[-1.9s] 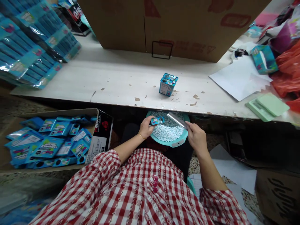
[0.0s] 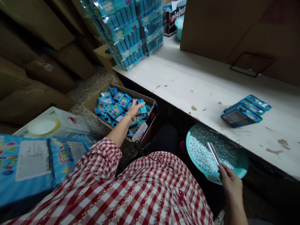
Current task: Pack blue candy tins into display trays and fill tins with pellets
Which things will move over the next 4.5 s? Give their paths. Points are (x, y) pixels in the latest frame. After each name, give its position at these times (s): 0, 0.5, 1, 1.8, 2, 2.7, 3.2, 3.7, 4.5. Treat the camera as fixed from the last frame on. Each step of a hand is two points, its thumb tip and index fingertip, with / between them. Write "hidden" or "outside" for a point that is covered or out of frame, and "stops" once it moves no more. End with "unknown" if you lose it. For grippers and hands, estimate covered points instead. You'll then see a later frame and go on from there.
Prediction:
metal scoop: (214, 154) (230, 166) (210, 151) (227, 155) (228, 154) (210, 153) (223, 154) (229, 154) hidden
blue candy tin: (142, 108) (166, 157) (169, 153) (207, 144) (209, 146) (205, 145) (205, 138) (209, 146) (207, 144)
left hand: (144, 104)/(142, 102) (171, 157)/(176, 152) (168, 156)/(173, 148) (207, 150)/(210, 144) (207, 150)/(210, 144) (208, 142)/(203, 139) (203, 142)/(202, 135) (206, 149)/(209, 143) (208, 142)/(205, 138)
right hand: (219, 166)/(219, 164) (241, 180)/(234, 172) (210, 152)/(207, 150) (244, 168)/(235, 162) (246, 164)/(237, 162) (212, 155)/(208, 152) (234, 166)/(227, 161) (244, 164)/(234, 160) unknown

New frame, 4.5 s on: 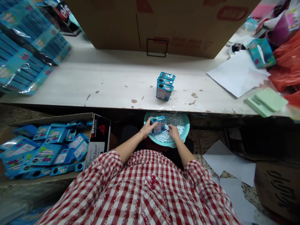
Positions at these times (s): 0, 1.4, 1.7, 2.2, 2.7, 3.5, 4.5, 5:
metal scoop: hidden (169, 129) (167, 127) (170, 125) (177, 123) (175, 131) (171, 133) (172, 130)
blue candy tin: (158, 124) (157, 124) (155, 120) (159, 124) (159, 124) (162, 96) stops
blue candy tin: hidden hidden hidden hidden hidden hidden (92, 132) (119, 127)
left hand: (157, 122)/(156, 119) (158, 122)/(155, 121) (155, 122)/(153, 118) (159, 128)/(159, 122) (158, 128)/(159, 121) (160, 100)/(155, 90) (98, 130)/(92, 129) (115, 126)/(113, 120)

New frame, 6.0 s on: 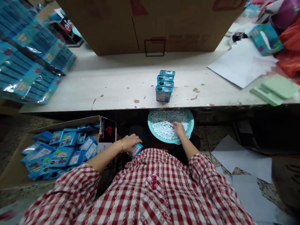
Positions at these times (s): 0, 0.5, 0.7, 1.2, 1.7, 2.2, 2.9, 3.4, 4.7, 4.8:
metal scoop: (172, 124) (173, 122) (175, 119) (174, 120) (172, 124) (174, 119) (171, 118) (170, 124) (172, 122) (172, 122)
blue candy tin: (136, 149) (152, 123) (159, 121) (161, 121) (162, 121) (155, 117) (161, 120) (162, 123) (164, 122) (165, 122)
left hand: (136, 154)/(142, 144) (152, 127)/(150, 121) (158, 124)/(157, 118) (162, 126)/(162, 119) (163, 122)/(160, 119) (155, 121)/(152, 115) (161, 124)/(161, 117) (164, 122)/(160, 119) (164, 126)/(165, 120) (164, 126)/(165, 119)
right hand: (174, 124)/(171, 124) (182, 125)/(179, 124) (184, 122)/(180, 122) (186, 121)/(182, 122) (175, 126)/(172, 125) (182, 123)/(179, 123) (183, 119)/(179, 120) (172, 126)/(169, 124) (184, 122)/(180, 124) (183, 122)/(180, 124)

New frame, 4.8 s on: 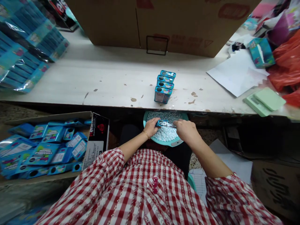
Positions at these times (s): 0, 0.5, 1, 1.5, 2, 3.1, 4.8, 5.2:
metal scoop: (168, 124) (177, 124) (167, 127) (173, 121) (167, 121) (171, 121) (163, 69) (164, 89)
blue candy tin: (165, 85) (165, 85) (165, 85) (165, 85) (165, 85) (165, 85) (168, 81) (169, 76)
blue candy tin: (163, 95) (163, 95) (163, 95) (163, 95) (163, 95) (163, 95) (168, 86) (169, 81)
blue candy tin: (161, 124) (157, 120) (157, 123) (156, 120) (157, 123) (154, 120) (169, 93) (168, 90)
blue candy tin: (165, 79) (165, 79) (165, 79) (165, 79) (165, 79) (165, 79) (167, 75) (168, 71)
blue candy tin: (168, 74) (168, 74) (168, 74) (168, 74) (168, 74) (168, 74) (170, 66) (169, 65)
left hand: (159, 127)/(161, 121) (157, 124)/(155, 118) (158, 123)/(155, 119) (155, 124)/(154, 117) (158, 126)/(159, 119) (153, 124)/(152, 117) (167, 97)/(161, 82) (123, 97)/(115, 88)
right hand: (179, 126)/(176, 127) (187, 127)/(182, 126) (169, 127)/(166, 126) (180, 126)/(176, 124) (176, 122)/(173, 123) (179, 125)/(175, 124) (169, 74)/(168, 72) unknown

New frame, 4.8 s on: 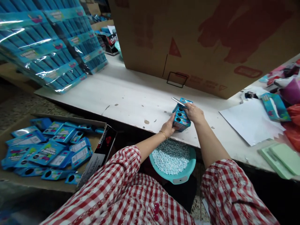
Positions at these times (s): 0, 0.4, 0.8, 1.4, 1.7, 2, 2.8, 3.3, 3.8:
metal scoop: (179, 102) (176, 119) (173, 133) (170, 157) (175, 160) (174, 159) (176, 153) (173, 154) (167, 153)
blue candy tin: hidden hidden (103, 133) (109, 139) (128, 160) (135, 169) (160, 147) (165, 150) (159, 144)
left hand: (177, 128)/(174, 112) (139, 120)/(134, 111) (100, 137)/(102, 129) (102, 137)/(108, 129) (124, 161)/(128, 144) (132, 173)/(135, 158) (159, 152)/(160, 144) (162, 154)/(165, 146) (156, 149)/(155, 140)

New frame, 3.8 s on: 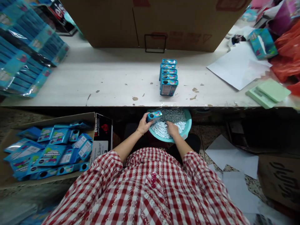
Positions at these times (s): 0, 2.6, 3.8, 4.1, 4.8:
metal scoop: (166, 122) hidden (167, 123) (170, 120) (167, 117)
left hand: (153, 121)/(150, 114) (158, 122)/(159, 115) (152, 120)/(149, 113) (150, 119)/(147, 113) (157, 123)/(159, 116)

